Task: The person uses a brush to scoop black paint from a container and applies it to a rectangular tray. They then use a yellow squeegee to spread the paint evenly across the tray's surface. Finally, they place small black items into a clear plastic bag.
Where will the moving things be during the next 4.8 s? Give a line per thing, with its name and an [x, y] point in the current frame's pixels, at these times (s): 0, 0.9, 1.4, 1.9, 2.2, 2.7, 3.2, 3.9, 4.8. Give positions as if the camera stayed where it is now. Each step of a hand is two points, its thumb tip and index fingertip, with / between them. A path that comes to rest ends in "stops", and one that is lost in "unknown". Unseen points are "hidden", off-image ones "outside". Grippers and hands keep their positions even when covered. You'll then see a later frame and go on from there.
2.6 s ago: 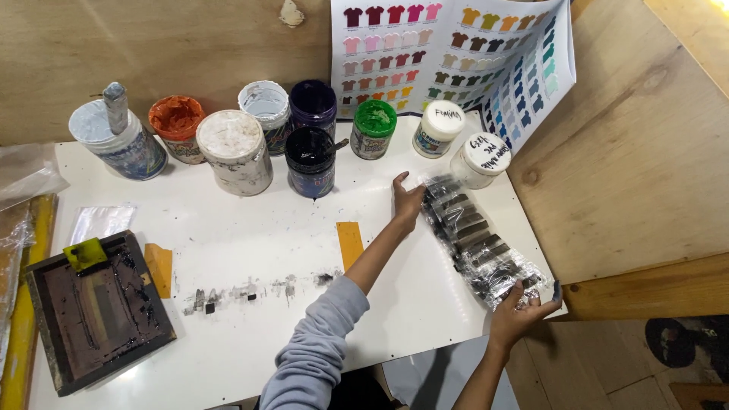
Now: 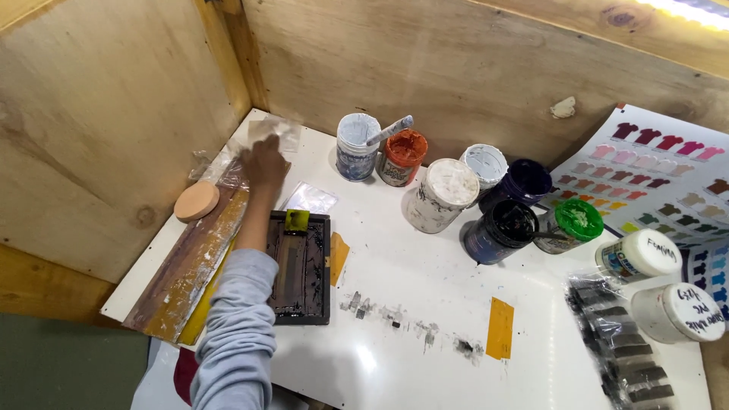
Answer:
clear plastic bag: [267, 137] [226, 121] [211, 110] [307, 131] [500, 282] [432, 295] [431, 301] [431, 299] [447, 365]
left hand: [276, 153]/[277, 143] [220, 119]/[210, 115] [204, 92]/[187, 76] [316, 140]/[304, 136] [459, 293]/[462, 272] [420, 287]/[435, 286] [402, 273]/[400, 267] [349, 243]/[382, 249] [436, 358]/[443, 349]

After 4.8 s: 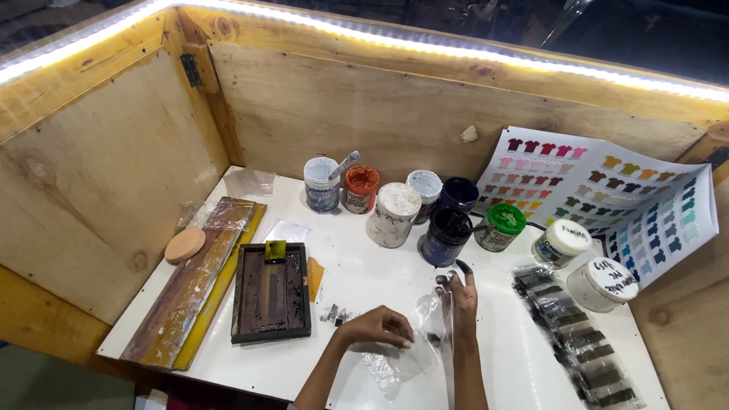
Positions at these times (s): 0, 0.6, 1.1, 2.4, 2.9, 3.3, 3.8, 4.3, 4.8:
clear plastic bag: [412, 342] [399, 294] [394, 299] [388, 296] [387, 293] [390, 294] [393, 296] stops
left hand: [407, 346]/[413, 339] [361, 269]/[358, 271] [347, 265]/[348, 266] [331, 264]/[333, 262] [329, 264]/[332, 264] [334, 267]/[334, 259] [336, 272]/[344, 259] [332, 279]/[346, 261] [333, 287]/[344, 267]
right hand: [454, 275]/[457, 260] [455, 274]/[465, 266] [445, 273]/[465, 265] [430, 281]/[438, 273] [438, 278]/[450, 271] [448, 281]/[457, 270] [453, 281]/[461, 262] [450, 285]/[452, 262] [453, 301]/[450, 269]

